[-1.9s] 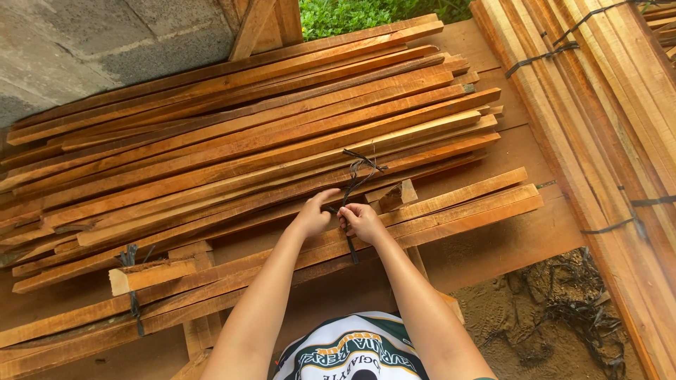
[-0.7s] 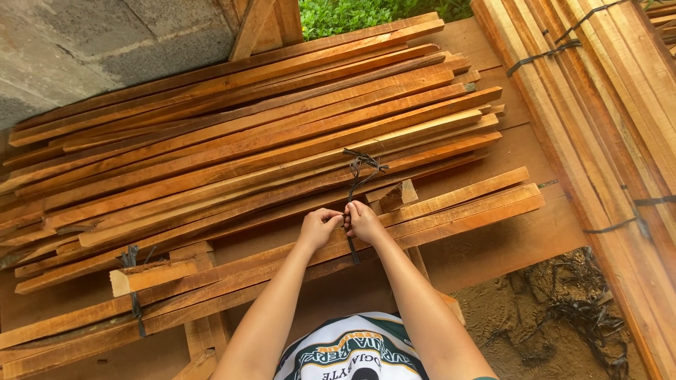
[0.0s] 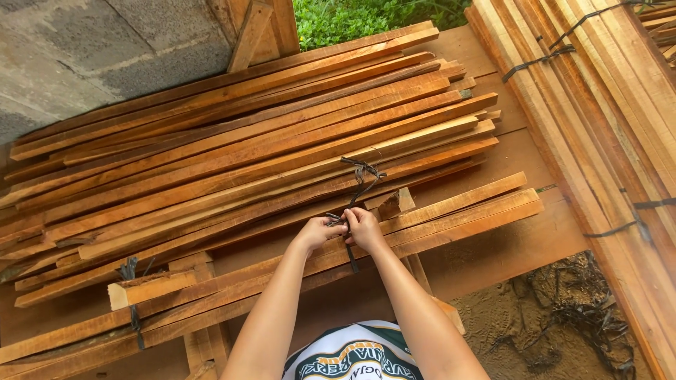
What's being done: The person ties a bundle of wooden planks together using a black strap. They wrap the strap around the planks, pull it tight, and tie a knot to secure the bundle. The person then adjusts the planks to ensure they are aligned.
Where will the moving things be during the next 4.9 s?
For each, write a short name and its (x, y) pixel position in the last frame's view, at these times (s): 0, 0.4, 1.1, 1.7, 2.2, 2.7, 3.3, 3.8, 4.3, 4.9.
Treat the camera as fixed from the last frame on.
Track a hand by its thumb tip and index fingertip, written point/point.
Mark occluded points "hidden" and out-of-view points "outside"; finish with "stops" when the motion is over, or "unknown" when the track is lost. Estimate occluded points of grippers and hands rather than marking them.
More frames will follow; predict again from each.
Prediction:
black strap: (349, 220) (348, 219) (346, 218) (347, 220) (342, 223) stops
left hand: (346, 230)/(343, 224) (350, 234)/(342, 230) (345, 234)/(345, 230) (343, 223)/(344, 230) (344, 219)/(345, 225) (334, 217)/(340, 223) (336, 220)/(339, 227) (332, 215)/(340, 221) (338, 214)/(344, 218) (347, 235)/(344, 233)
right hand: (348, 210)/(343, 219) (352, 209)/(344, 217) (346, 236)/(355, 227) (351, 229)/(350, 229) (343, 238)/(344, 228) (358, 247)/(346, 242) (329, 244)/(340, 265) (350, 243)/(342, 250) (346, 244)/(347, 258) (342, 251)/(351, 265)

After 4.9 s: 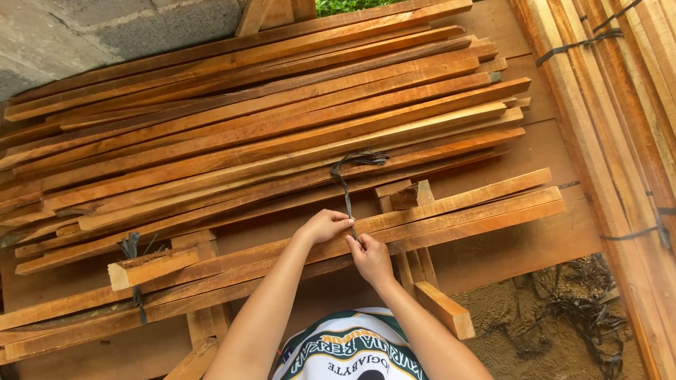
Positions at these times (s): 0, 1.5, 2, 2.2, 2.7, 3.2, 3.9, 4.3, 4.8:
black strap: (351, 216) (344, 204) (337, 201) (343, 199) (350, 209) (352, 214) (353, 212) (353, 209) (362, 211)
left hand: (354, 224)/(350, 221) (342, 195)/(349, 201) (328, 194)/(337, 198) (345, 194)/(350, 201) (341, 218)/(347, 212) (336, 223)/(342, 219) (345, 219)/(344, 215) stops
right hand: (348, 240)/(357, 255) (350, 233)/(348, 250) (343, 215)/(344, 208) (343, 212)/(344, 210) (342, 210)/(342, 223) (342, 215)/(347, 223) (344, 224)/(354, 212) (350, 223)/(348, 219) (351, 218)/(347, 217)

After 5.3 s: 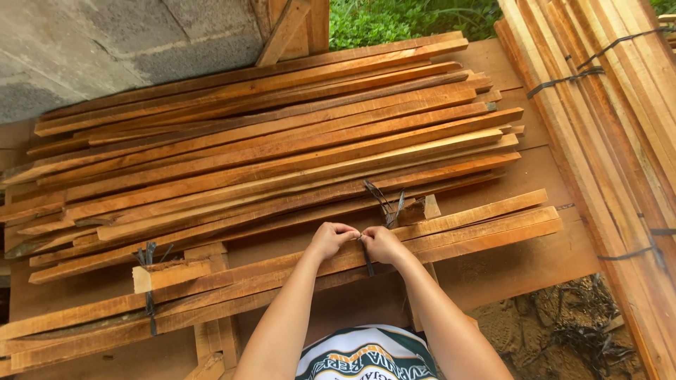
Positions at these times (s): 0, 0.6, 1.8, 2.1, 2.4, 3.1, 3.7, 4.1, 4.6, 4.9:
left hand: (358, 235)/(358, 233) (356, 233)/(356, 231) (355, 236)/(355, 236) (361, 221)/(343, 231) (364, 231)/(356, 239) (363, 226)/(362, 232) (360, 224)/(361, 228) stops
right hand: (362, 238)/(361, 243) (349, 243)/(359, 242) (373, 256)/(375, 255) (374, 249)/(373, 248) (371, 249)/(369, 250) (374, 245)/(368, 245) (376, 240)/(368, 239) (370, 245)/(363, 249) (372, 253)/(366, 262) (372, 250)/(363, 257)

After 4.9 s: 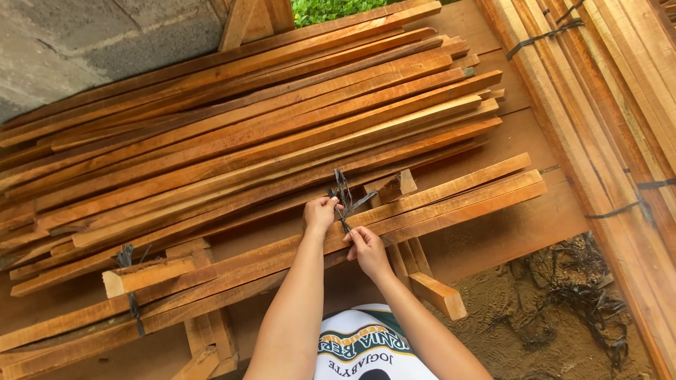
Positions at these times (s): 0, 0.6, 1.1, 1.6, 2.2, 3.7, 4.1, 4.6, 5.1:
bundle of wooden planks: (275, 262) (275, 262) (275, 262) (275, 262) (277, 267) (288, 264) (271, 272) (286, 295) (289, 296)
black strap: (345, 218) (341, 224) (345, 221) (345, 221) (398, 267) stops
left hand: (338, 203)/(341, 207) (339, 202)/(338, 204) (340, 215)/(339, 209) (350, 221)/(345, 219) (302, 265)/(273, 233) (301, 288)/(286, 242) (300, 291)/(278, 251) (272, 321)/(263, 284) (274, 316)/(266, 287)
right hand: (352, 232)/(344, 239) (343, 222)/(348, 208) (343, 211)/(345, 208) (335, 199)/(338, 205) (300, 251)/(308, 224) (325, 282)/(321, 231) (318, 282)/(309, 236) (330, 302)/(318, 256) (331, 304)/(323, 269)

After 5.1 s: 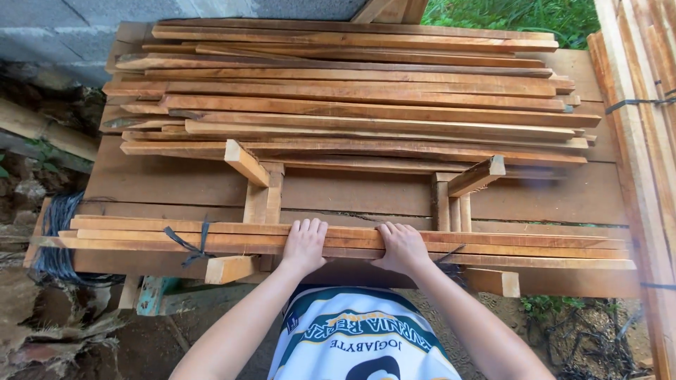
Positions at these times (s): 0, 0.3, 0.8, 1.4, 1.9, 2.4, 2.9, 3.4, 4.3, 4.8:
bundle of wooden planks: (338, 244) (342, 246) (332, 244) (300, 249) (292, 248) (288, 249) (287, 245) (320, 246) (339, 243) (333, 245)
black strap: (441, 262) (441, 262) (441, 262) (441, 262) (441, 262) (441, 262) (441, 262) (441, 262) (413, 257) (430, 258)
black strap: (199, 248) (199, 248) (199, 248) (184, 258) (185, 238) (188, 241) (188, 250) (196, 251) stops
left hand: (319, 257)/(322, 228) (324, 257)/(328, 230) (340, 262)/(326, 227) (177, 254)/(203, 254) (182, 247)/(210, 245) (180, 243)/(202, 249) (194, 275)/(211, 268) (318, 237)/(329, 251) (403, 229)/(404, 234) (454, 239)/(430, 241)
right hand: (377, 263)/(380, 229) (376, 264)/(381, 231) (371, 246)/(379, 230) (208, 228)/(226, 217) (187, 235)/(212, 242) (183, 237)/(199, 242) (212, 224)/(217, 222) (335, 268)/(339, 229) (412, 261)/(409, 282) (467, 229)/(427, 239)

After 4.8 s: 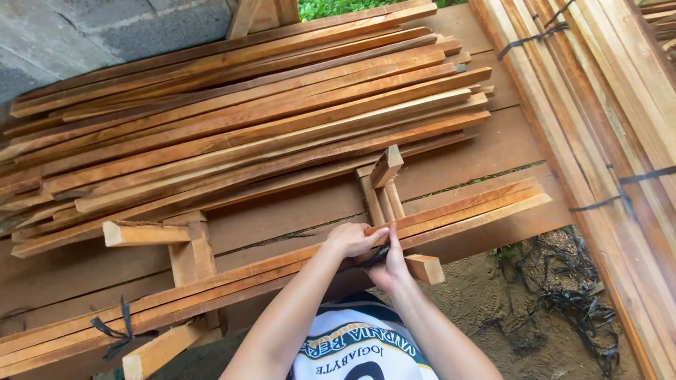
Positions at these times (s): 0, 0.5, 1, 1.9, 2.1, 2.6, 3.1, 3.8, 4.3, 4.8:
bundle of wooden planks: (269, 272) (266, 272) (276, 276) (270, 274) (270, 275) (274, 275) (282, 274) (272, 251) (281, 259) (282, 265)
black strap: (376, 251) (365, 256) (364, 262) stops
left hand: (387, 231)/(371, 235) (364, 259)/(353, 223) (276, 294)/(269, 254) (265, 289)/(268, 259) (268, 291)/(268, 260) (282, 274)/(266, 264) (282, 269)/(279, 261) (278, 274)/(265, 233) (283, 283)/(268, 235) (281, 291)/(268, 244)
right hand: (397, 217)/(369, 234) (399, 229)/(375, 253) (301, 284)/(306, 235) (311, 285)/(306, 247) (309, 285)/(306, 246) (289, 274)/(312, 250) (296, 266)/(309, 249) (298, 267)/(297, 220) (313, 276)/(299, 228) (314, 282)/(301, 236)

